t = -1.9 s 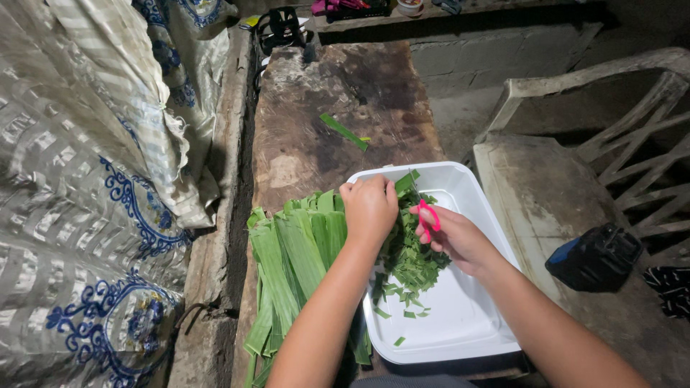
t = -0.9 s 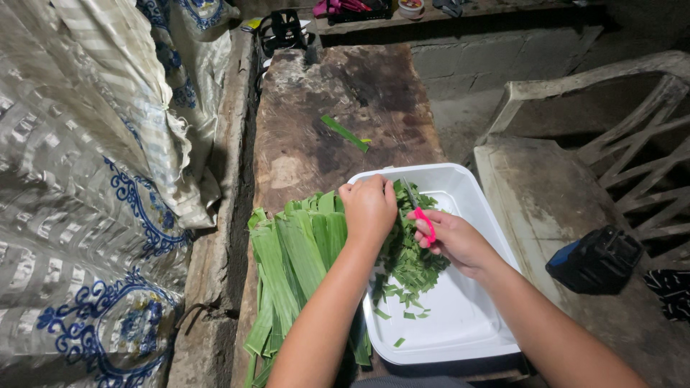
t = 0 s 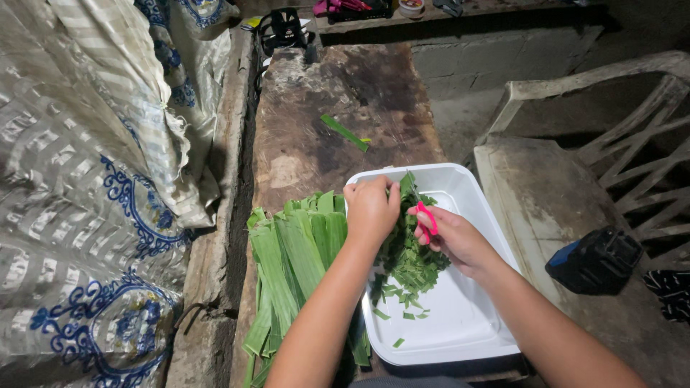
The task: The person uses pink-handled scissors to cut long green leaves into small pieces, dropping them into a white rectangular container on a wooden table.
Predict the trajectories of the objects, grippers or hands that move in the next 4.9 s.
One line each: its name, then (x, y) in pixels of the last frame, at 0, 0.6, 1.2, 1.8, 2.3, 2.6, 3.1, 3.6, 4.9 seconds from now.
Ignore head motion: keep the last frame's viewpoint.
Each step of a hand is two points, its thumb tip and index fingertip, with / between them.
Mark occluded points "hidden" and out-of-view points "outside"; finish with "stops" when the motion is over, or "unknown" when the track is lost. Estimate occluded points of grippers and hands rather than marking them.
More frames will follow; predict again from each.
long green leaf: hidden hidden hidden hidden hidden hidden hidden (326, 265) (376, 262)
left hand: (397, 186)/(391, 189) (394, 185)/(389, 189) (395, 183)/(389, 189) (392, 182)/(387, 187) (391, 182)/(385, 187) (391, 182)/(391, 179) (337, 210)/(317, 208) (328, 214)/(324, 214) (400, 206)/(395, 196)
right hand: (423, 215)/(410, 214) (417, 220)/(405, 217) (420, 219)/(408, 215) (417, 221)/(405, 220) (414, 224)/(401, 222) (415, 224)/(404, 219) (418, 221)/(407, 215) (417, 219)/(407, 215) (428, 209)/(419, 203)

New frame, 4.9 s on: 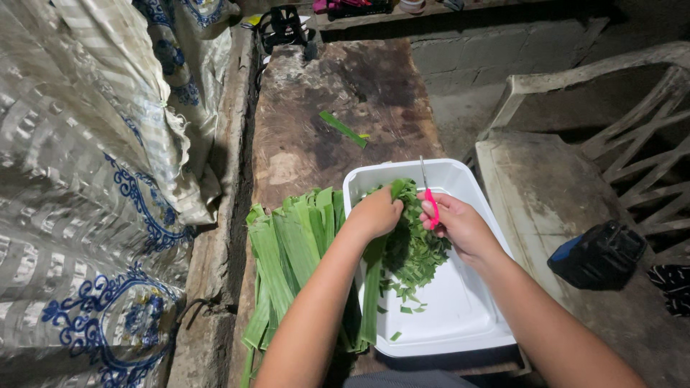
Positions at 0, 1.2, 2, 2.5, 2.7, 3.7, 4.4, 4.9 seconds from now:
pink-handled scissors: (428, 196) (418, 204) (416, 202) (412, 208) (414, 209) (419, 206) (419, 210) (414, 213)
long green leaf: (375, 259) (391, 236) (377, 235) (377, 236) (377, 236) (380, 230) (383, 222) (381, 224)
left hand: (398, 203)/(394, 193) (397, 188)/(390, 184) (389, 181)/(387, 183) stops
right hand: (426, 205)/(417, 199) (418, 212)/(407, 209) (418, 211)/(404, 211) (413, 218)/(402, 215) (413, 222)/(403, 215) (419, 215)/(408, 211) (418, 219)/(408, 213) (414, 223)/(404, 218)

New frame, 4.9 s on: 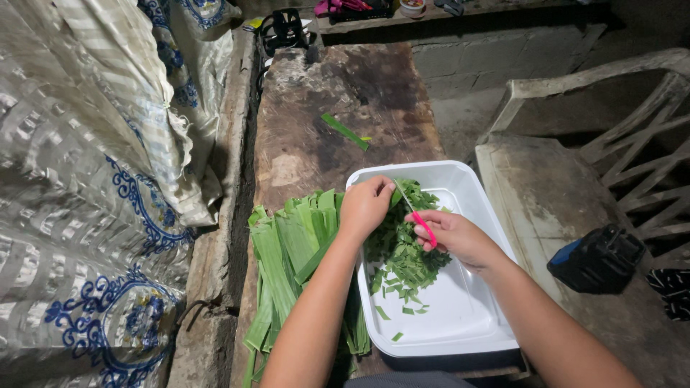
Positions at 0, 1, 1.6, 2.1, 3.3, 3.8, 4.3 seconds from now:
long green leaf: (383, 226) (387, 223) (385, 224) (383, 227) (391, 215) stops
right hand: (416, 226)/(405, 220) (426, 212)/(412, 213) (421, 220)/(409, 217) (418, 226)/(407, 221) (425, 219)/(414, 213) stops

